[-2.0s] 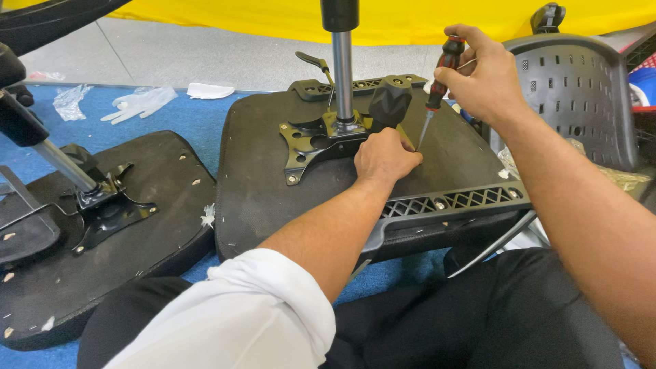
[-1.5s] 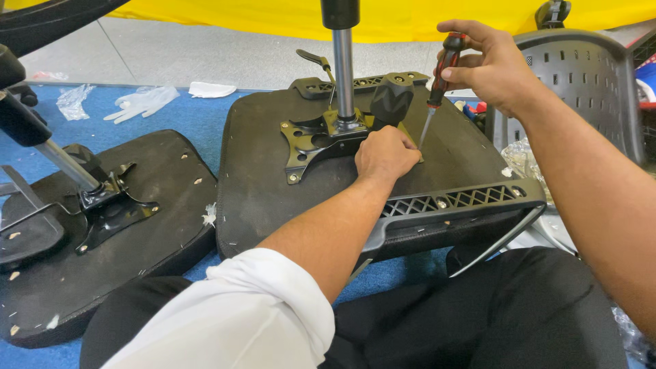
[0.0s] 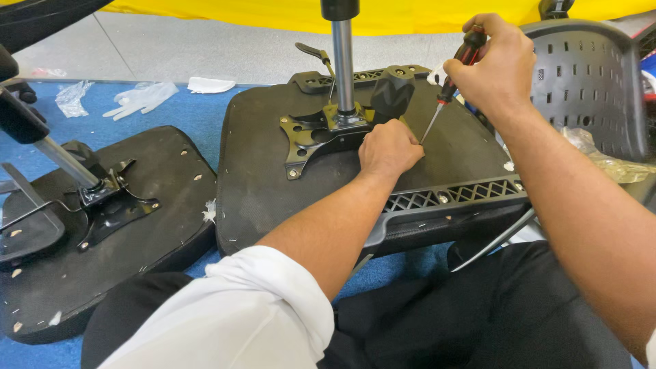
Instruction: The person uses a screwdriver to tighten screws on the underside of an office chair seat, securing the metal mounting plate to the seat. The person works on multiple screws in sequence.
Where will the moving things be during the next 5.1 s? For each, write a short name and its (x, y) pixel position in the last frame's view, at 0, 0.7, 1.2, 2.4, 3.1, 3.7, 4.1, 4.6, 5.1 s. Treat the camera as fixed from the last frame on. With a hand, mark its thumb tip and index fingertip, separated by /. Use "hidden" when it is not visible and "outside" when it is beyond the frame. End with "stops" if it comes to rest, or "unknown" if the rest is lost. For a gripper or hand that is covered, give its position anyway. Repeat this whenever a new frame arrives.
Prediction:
red and black screwdriver: (450, 85) (445, 81) (444, 80) (436, 84) (443, 89) (439, 87) (442, 90) (438, 87) (434, 85)
right hand: (454, 66)/(471, 38) (452, 63)/(447, 27) (443, 60)/(456, 32) (431, 59)/(438, 41) (460, 41)/(464, 17) (438, 59)/(448, 34) (442, 55)/(454, 42) (443, 63)/(450, 24) (431, 67)/(434, 29)

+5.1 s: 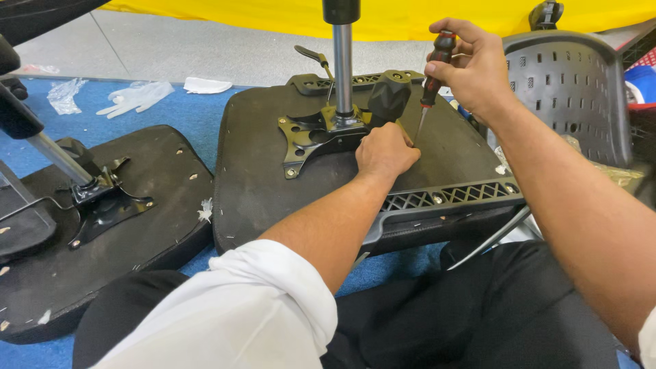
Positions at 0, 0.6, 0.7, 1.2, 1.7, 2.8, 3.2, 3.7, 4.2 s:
right hand: (429, 69)/(432, 31) (433, 65)/(456, 35) (432, 68)/(452, 34) (433, 64)/(429, 28) (422, 58)/(428, 30) (431, 65)/(435, 35) (433, 59)/(452, 35) (433, 59)/(428, 21) (411, 58)/(414, 31)

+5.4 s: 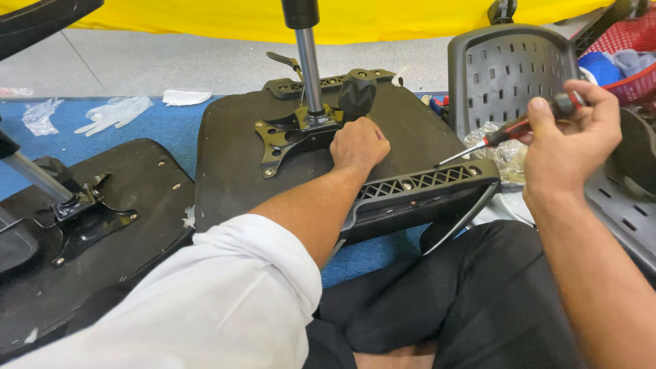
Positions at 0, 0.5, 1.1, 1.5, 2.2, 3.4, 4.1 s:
red and black screwdriver: (509, 131) (514, 146) (503, 150) (506, 163) (476, 253) (379, 357) (379, 357)
left hand: (380, 143)/(382, 139) (380, 143)/(385, 139) (382, 144)/(380, 141) (382, 145)/(385, 143) (384, 144)/(388, 142) (382, 143)/(383, 142) (370, 146)/(368, 145)
right hand: (535, 108)/(566, 88) (550, 118)/(579, 109) (539, 124)/(564, 112) (547, 145)/(567, 130) (498, 246)/(502, 224) outside/(523, 360) (551, 238)/(555, 241)

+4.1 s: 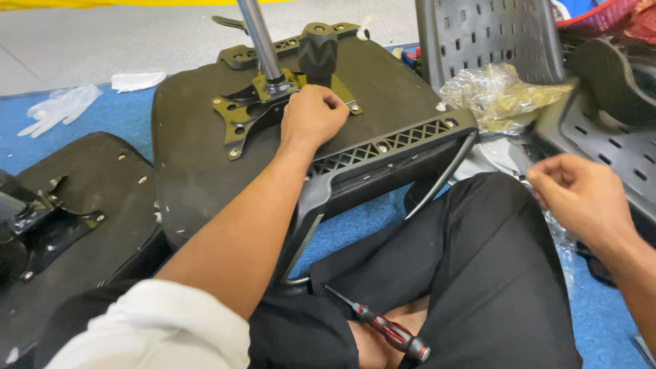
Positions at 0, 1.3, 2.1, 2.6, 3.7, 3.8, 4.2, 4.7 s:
black-handled screwdriver: hidden (5, 348) (380, 63) (372, 30) (359, 39) stops
left hand: (342, 108)/(340, 107) (38, 348)/(40, 350) (346, 76)/(346, 84) (356, 105)/(356, 98) stops
right hand: (532, 182)/(536, 185) (421, 103)/(422, 95) (416, 49)/(419, 34) outside unknown

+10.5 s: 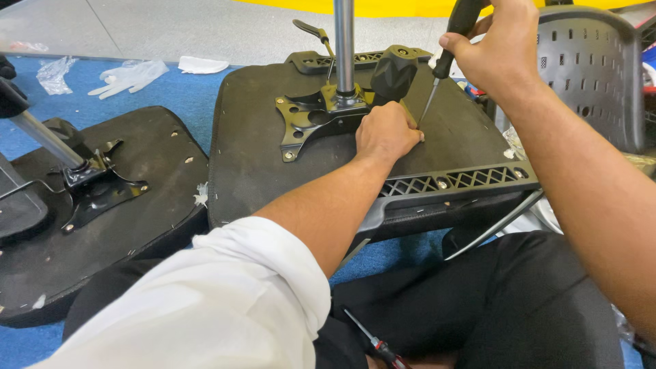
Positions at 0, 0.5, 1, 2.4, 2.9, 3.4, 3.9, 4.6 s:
black-handled screwdriver: (444, 65) (446, 65) (448, 67) (440, 70) (431, 72) (429, 71) (433, 70) (433, 66)
right hand: (445, 39)/(463, 5) (449, 39)/(471, 13) (453, 42)/(477, 11) (433, 49)/(455, 27) (421, 51)/(441, 28) (428, 53)/(440, 23) (434, 54)/(447, 20) (439, 43)/(453, 1)

